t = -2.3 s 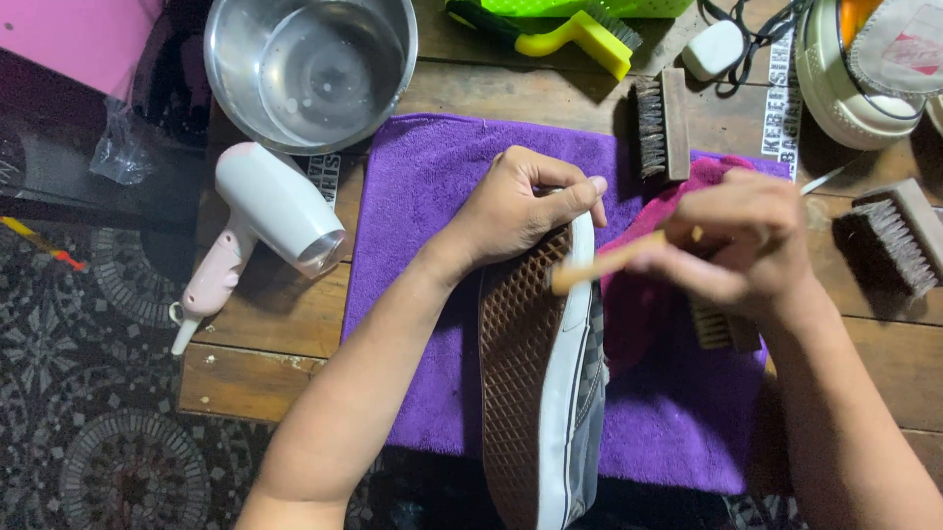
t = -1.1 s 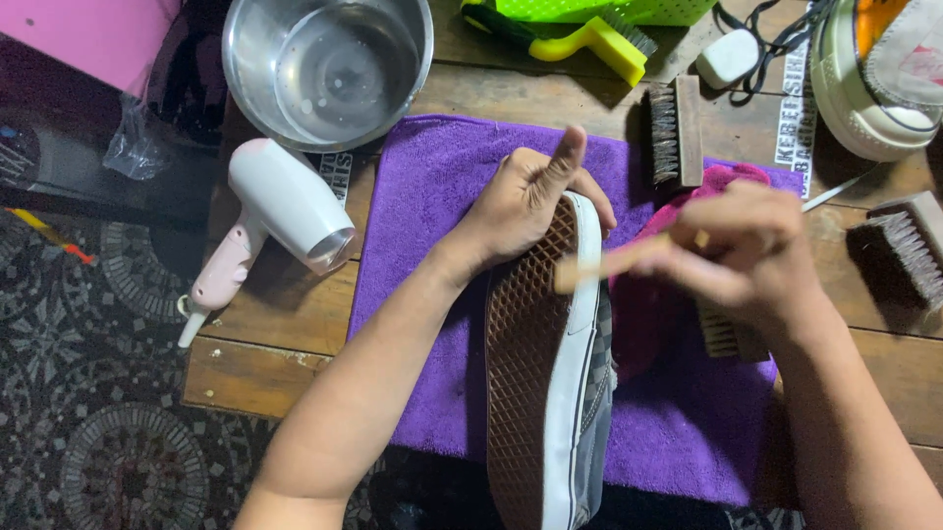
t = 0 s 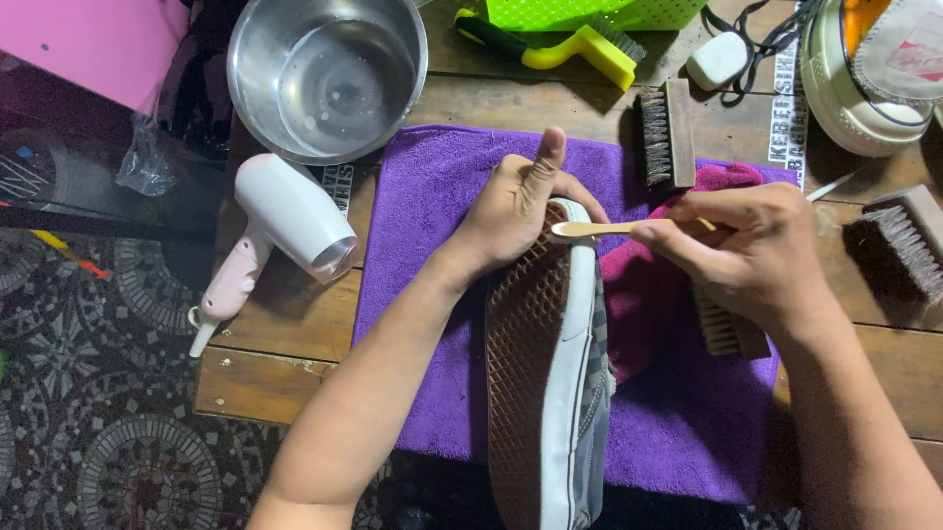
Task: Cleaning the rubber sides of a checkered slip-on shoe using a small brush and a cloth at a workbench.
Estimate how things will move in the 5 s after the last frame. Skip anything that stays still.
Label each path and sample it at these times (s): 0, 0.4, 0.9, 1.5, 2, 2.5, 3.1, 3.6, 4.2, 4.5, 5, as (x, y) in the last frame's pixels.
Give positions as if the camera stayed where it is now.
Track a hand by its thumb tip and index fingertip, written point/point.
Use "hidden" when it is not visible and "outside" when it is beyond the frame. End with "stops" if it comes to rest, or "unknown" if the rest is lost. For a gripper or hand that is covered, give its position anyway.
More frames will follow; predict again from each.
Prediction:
wooden toothbrush: (631, 228) (647, 224) (643, 226) (626, 295) (617, 311) (621, 310) (619, 311) (619, 316) (639, 264) (650, 257) (647, 243)
left hand: (558, 139)/(603, 223) (586, 159)/(602, 220) (594, 159)/(605, 223) stops
right hand: (639, 228)/(677, 251) (653, 221)/(695, 250) (648, 222)/(671, 242) (628, 299)/(662, 294) (613, 317)/(660, 304) (615, 327)/(654, 301) (615, 318)/(660, 300) (619, 324)/(662, 308) (638, 259)/(694, 272) (647, 257)/(699, 262) (646, 240)/(698, 249)

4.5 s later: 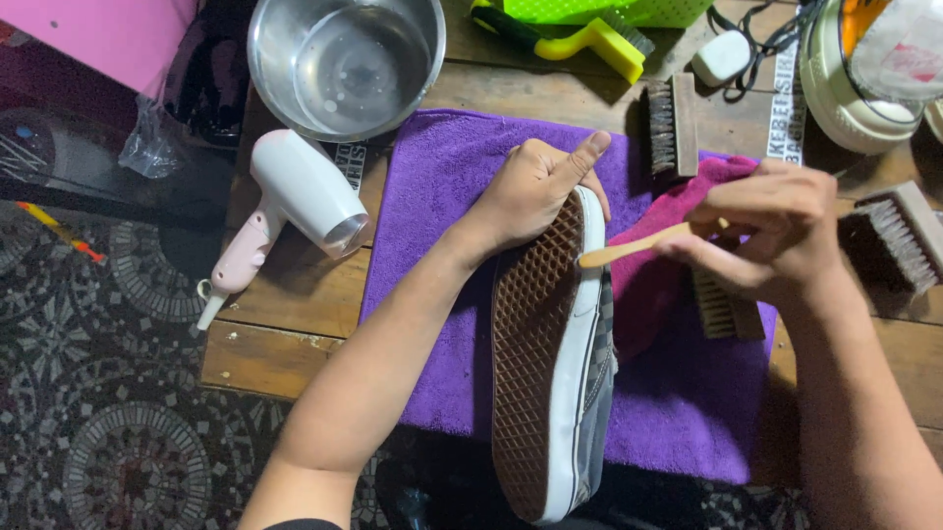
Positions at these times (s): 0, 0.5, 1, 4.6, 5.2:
wooden toothbrush: (653, 240) (650, 227) (652, 226) (695, 229) (673, 227)
left hand: (608, 142)/(609, 219) (606, 143)/(607, 218) (605, 146)/(606, 215) (587, 128)/(595, 205) (587, 133)/(599, 214)
right hand: (650, 239)/(699, 245) (649, 223)/(699, 234) (654, 223)/(693, 233) outside (675, 243)/(681, 230)

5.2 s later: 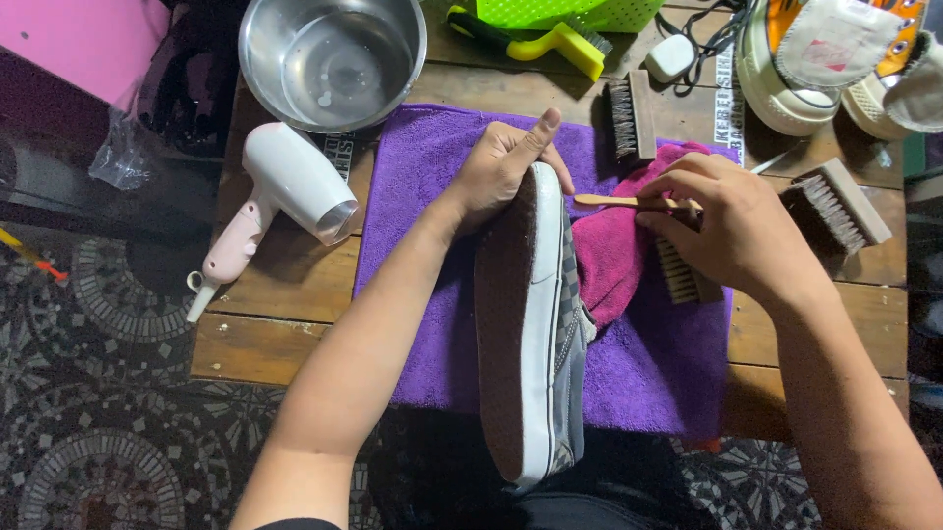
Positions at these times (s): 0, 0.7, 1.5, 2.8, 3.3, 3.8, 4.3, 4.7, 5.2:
wooden toothbrush: (637, 202) (589, 226) (598, 229) (580, 259) (582, 271) (586, 257) (590, 226) (593, 210) (594, 219)
left hand: (557, 114)/(571, 191) (564, 119)/(576, 193) (574, 130)/(579, 191) (574, 131)/(576, 194) (571, 129)/(575, 195) (573, 131)/(576, 195) stops
right hand: (640, 215)/(644, 204) (597, 225)/(622, 223) (591, 217)/(627, 222) (570, 260)/(606, 257) (577, 266)/(603, 261) (583, 235)/(616, 251) (590, 204)/(646, 223) (585, 208)/(632, 216) (587, 211)/(625, 215)

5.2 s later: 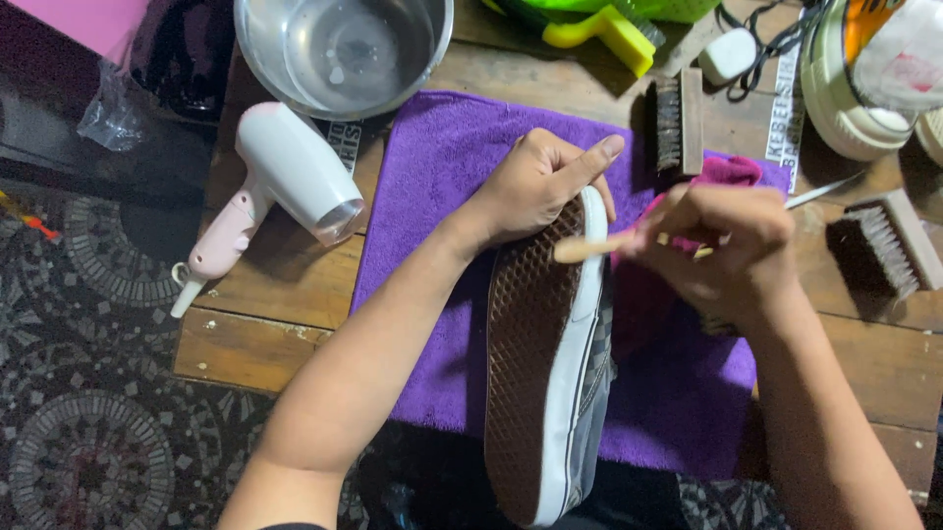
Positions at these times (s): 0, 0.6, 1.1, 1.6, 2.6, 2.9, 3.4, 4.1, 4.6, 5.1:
wooden toothbrush: (629, 243) (632, 204) (639, 197) (632, 202) (631, 222) (636, 226) (629, 195) (621, 192) (630, 188) (627, 206)
left hand: (622, 150)/(615, 217) (623, 151)/(615, 215) (622, 152)/(609, 217) (620, 150)/(613, 214) (622, 151)/(614, 213) (623, 151)/(614, 216) (616, 145)/(603, 216) (609, 128)/(636, 192) (613, 135)/(635, 194) (615, 137)/(638, 202)
right hand: (621, 233)/(665, 242) (637, 205)/(681, 223) (644, 204)/(697, 224) (637, 210)/(686, 230) (628, 228)/(680, 247) (630, 229)/(680, 252) (630, 206)/(675, 223) (628, 194)/(666, 213) (636, 194)/(673, 211) (630, 211)/(667, 223)

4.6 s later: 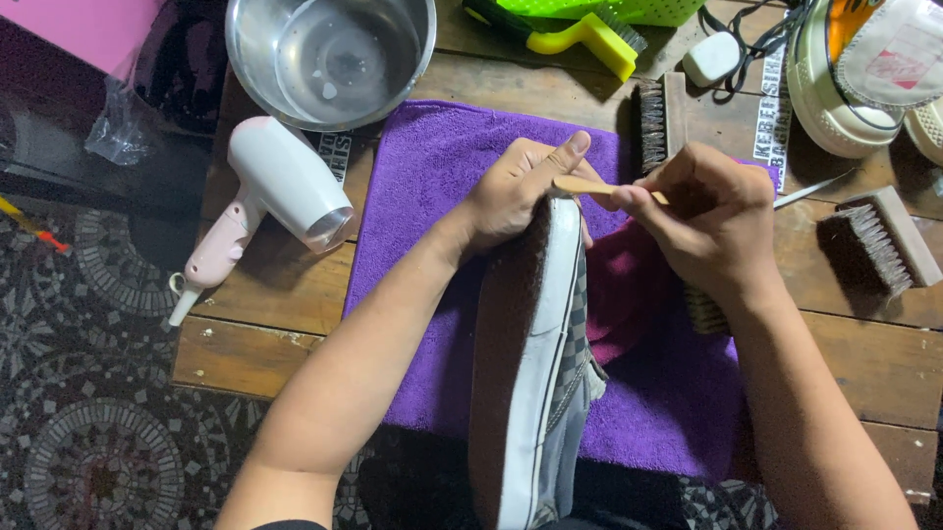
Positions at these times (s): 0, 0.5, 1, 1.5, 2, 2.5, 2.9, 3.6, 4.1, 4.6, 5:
wooden toothbrush: (613, 191) (611, 209) (596, 233) (599, 224) (591, 215) (589, 211) (576, 235) (580, 270) (583, 281) (573, 307) (546, 367)
left hand: (590, 140)/(618, 198) (592, 142)/(620, 205) (587, 144)/(614, 212) (587, 139)/(610, 211) (583, 144)/(623, 195) (585, 142)/(626, 199) (585, 146)/(623, 205) (587, 149)/(622, 214) (584, 149)/(617, 216) (587, 148)/(618, 216) (591, 153)/(607, 228)
right hand: (619, 198)/(656, 213) (613, 214)/(651, 226) (602, 227)/(637, 234) (603, 230)/(640, 239) (600, 219)/(648, 239) (597, 220)/(629, 239) (590, 229)/(622, 249) (582, 265)/(630, 282) (593, 282)/(609, 301) (564, 327)/(602, 316) (540, 372)/(593, 357)

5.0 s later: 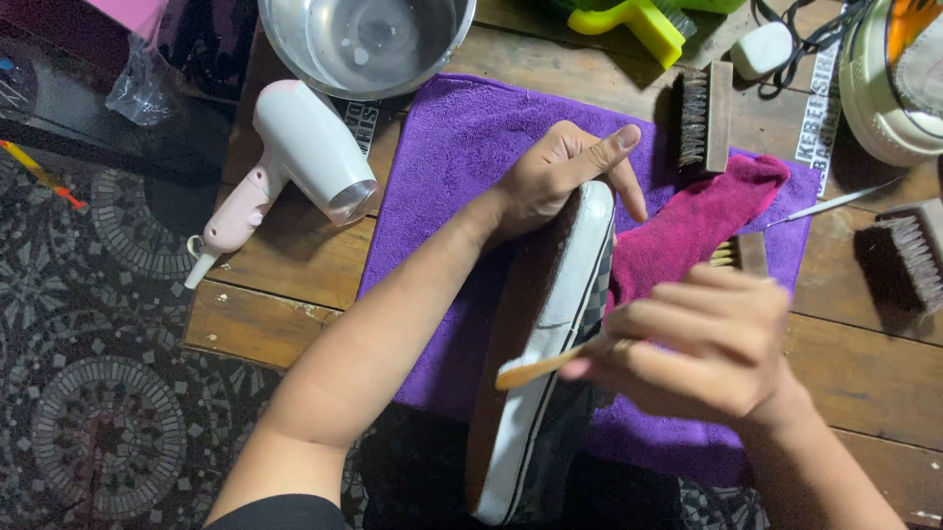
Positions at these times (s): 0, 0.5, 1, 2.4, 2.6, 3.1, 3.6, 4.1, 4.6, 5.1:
wooden toothbrush: (572, 355) (645, 247) (654, 239) (702, 198) (701, 190) (708, 184) (697, 153) (703, 162) stops
pink cloth: (675, 238) (675, 238) (675, 238) (675, 238) (675, 238) (675, 238) (685, 248) (687, 243) (669, 232) (637, 239)
left hand: (637, 134)/(643, 216) (640, 136)/(641, 217) (645, 147)/(640, 214) (633, 140)/(628, 209) (632, 143)/(628, 210) (632, 142)/(629, 211) (636, 144)/(630, 211) (636, 143)/(629, 213) (633, 145)/(573, 190) (634, 144)/(610, 207)
right hand: (567, 359)/(622, 348) (644, 261)/(679, 270) (640, 240)/(691, 253) (730, 184)/(763, 189) (751, 182)/(762, 175) (745, 170)/(802, 114) (719, 168)/(741, 116) (753, 182)/(766, 168) (622, 192)/(619, 182) (626, 241)/(613, 239)

